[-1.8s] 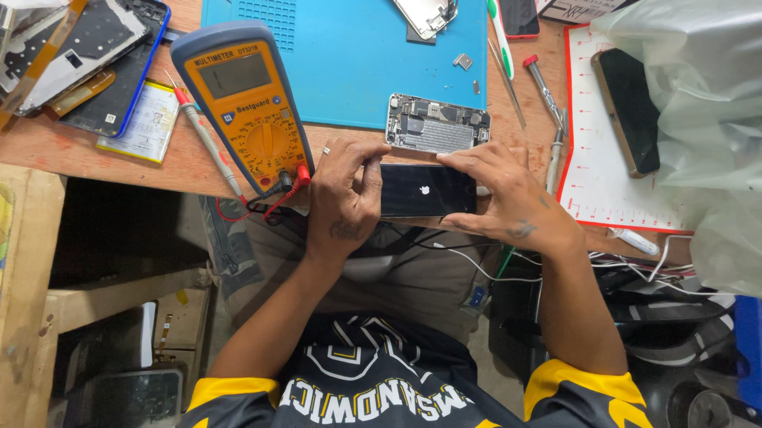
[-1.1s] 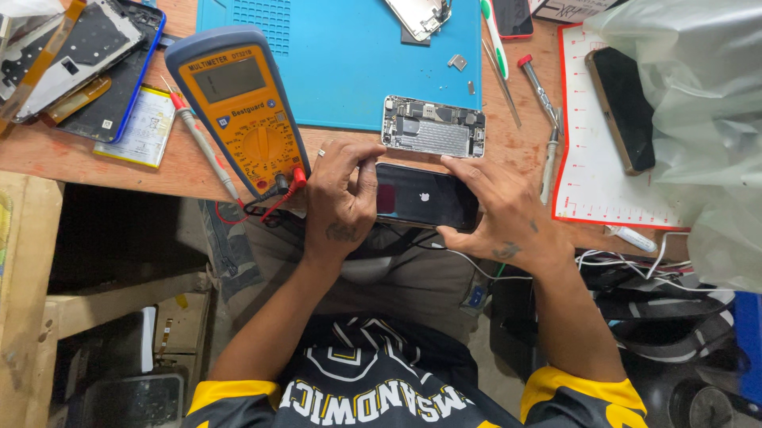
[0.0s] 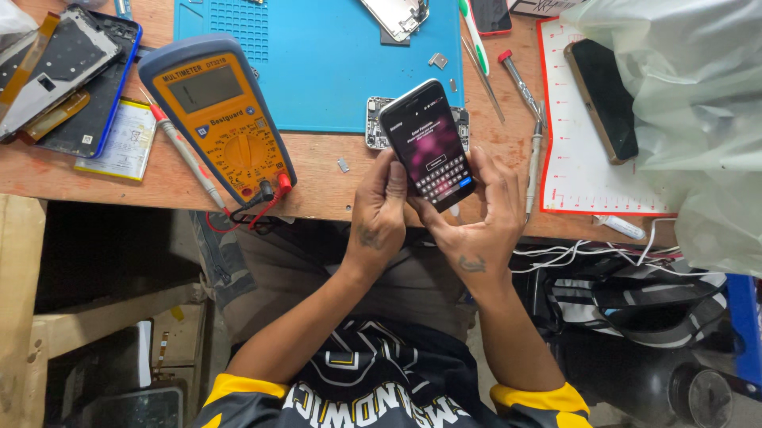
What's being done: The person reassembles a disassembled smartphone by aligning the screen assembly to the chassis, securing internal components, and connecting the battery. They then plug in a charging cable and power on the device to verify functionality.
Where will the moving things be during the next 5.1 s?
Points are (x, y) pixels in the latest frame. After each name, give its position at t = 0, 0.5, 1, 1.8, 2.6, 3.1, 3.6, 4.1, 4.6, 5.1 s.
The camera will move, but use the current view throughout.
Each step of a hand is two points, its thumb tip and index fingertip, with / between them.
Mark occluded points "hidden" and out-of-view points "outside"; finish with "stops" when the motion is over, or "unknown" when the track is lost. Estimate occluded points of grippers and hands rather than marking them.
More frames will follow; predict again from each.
black smartphone: (429, 146) (428, 154) (433, 155) (436, 158) stops
white charging cable: (456, 213) (441, 238) (444, 241) stops
right hand: (414, 199)/(473, 150) (440, 205)/(462, 154) (450, 206)/(461, 153) (438, 219)/(458, 152) stops

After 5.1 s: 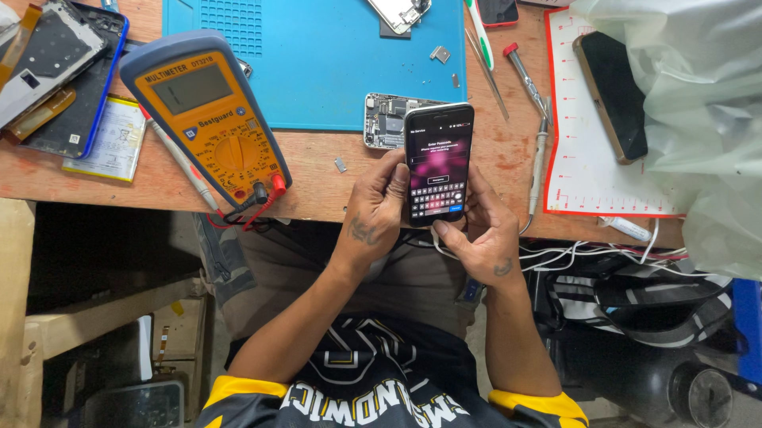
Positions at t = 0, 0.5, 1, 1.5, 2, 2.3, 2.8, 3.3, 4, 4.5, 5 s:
black smartphone: (438, 164) (438, 164) (441, 161) (443, 163) (437, 164) (437, 159) (410, 159) stops
white charging cable: (444, 253) (444, 253) (443, 228) (446, 227) (441, 233) (442, 229) (437, 240) (470, 261) (468, 262) stops
left hand: (409, 166)/(430, 155) (408, 167)/(428, 154) (416, 170)/(435, 152) (416, 177)/(433, 157) (408, 172)/(427, 153) (421, 179)/(426, 145) (452, 192)/(410, 146) (460, 186)/(407, 155) (453, 192)/(401, 157) stops
right hand: (437, 220)/(463, 157) (438, 222)/(464, 159) (411, 226)/(459, 145) (415, 219)/(466, 142) (411, 236)/(468, 144) (410, 229)/(470, 148) (413, 256)/(444, 154) (519, 155)/(532, 122) unknown

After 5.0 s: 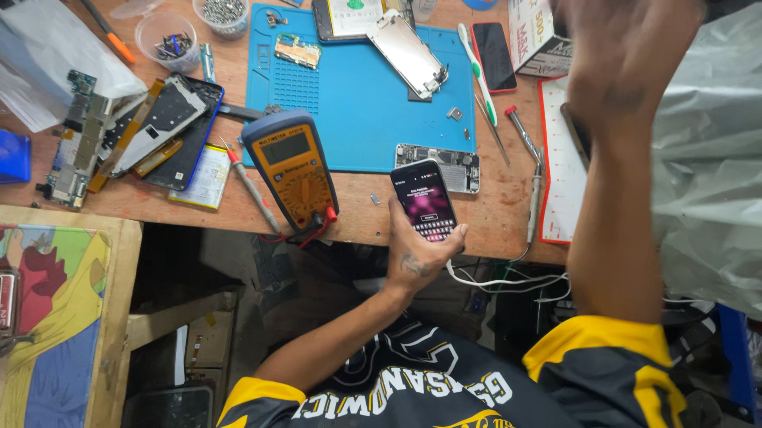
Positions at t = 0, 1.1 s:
black smartphone: (426, 204) (444, 211)
white charging cable: (474, 283) (489, 294)
left hand: (464, 229)/(424, 199) (486, 241)/(449, 198)

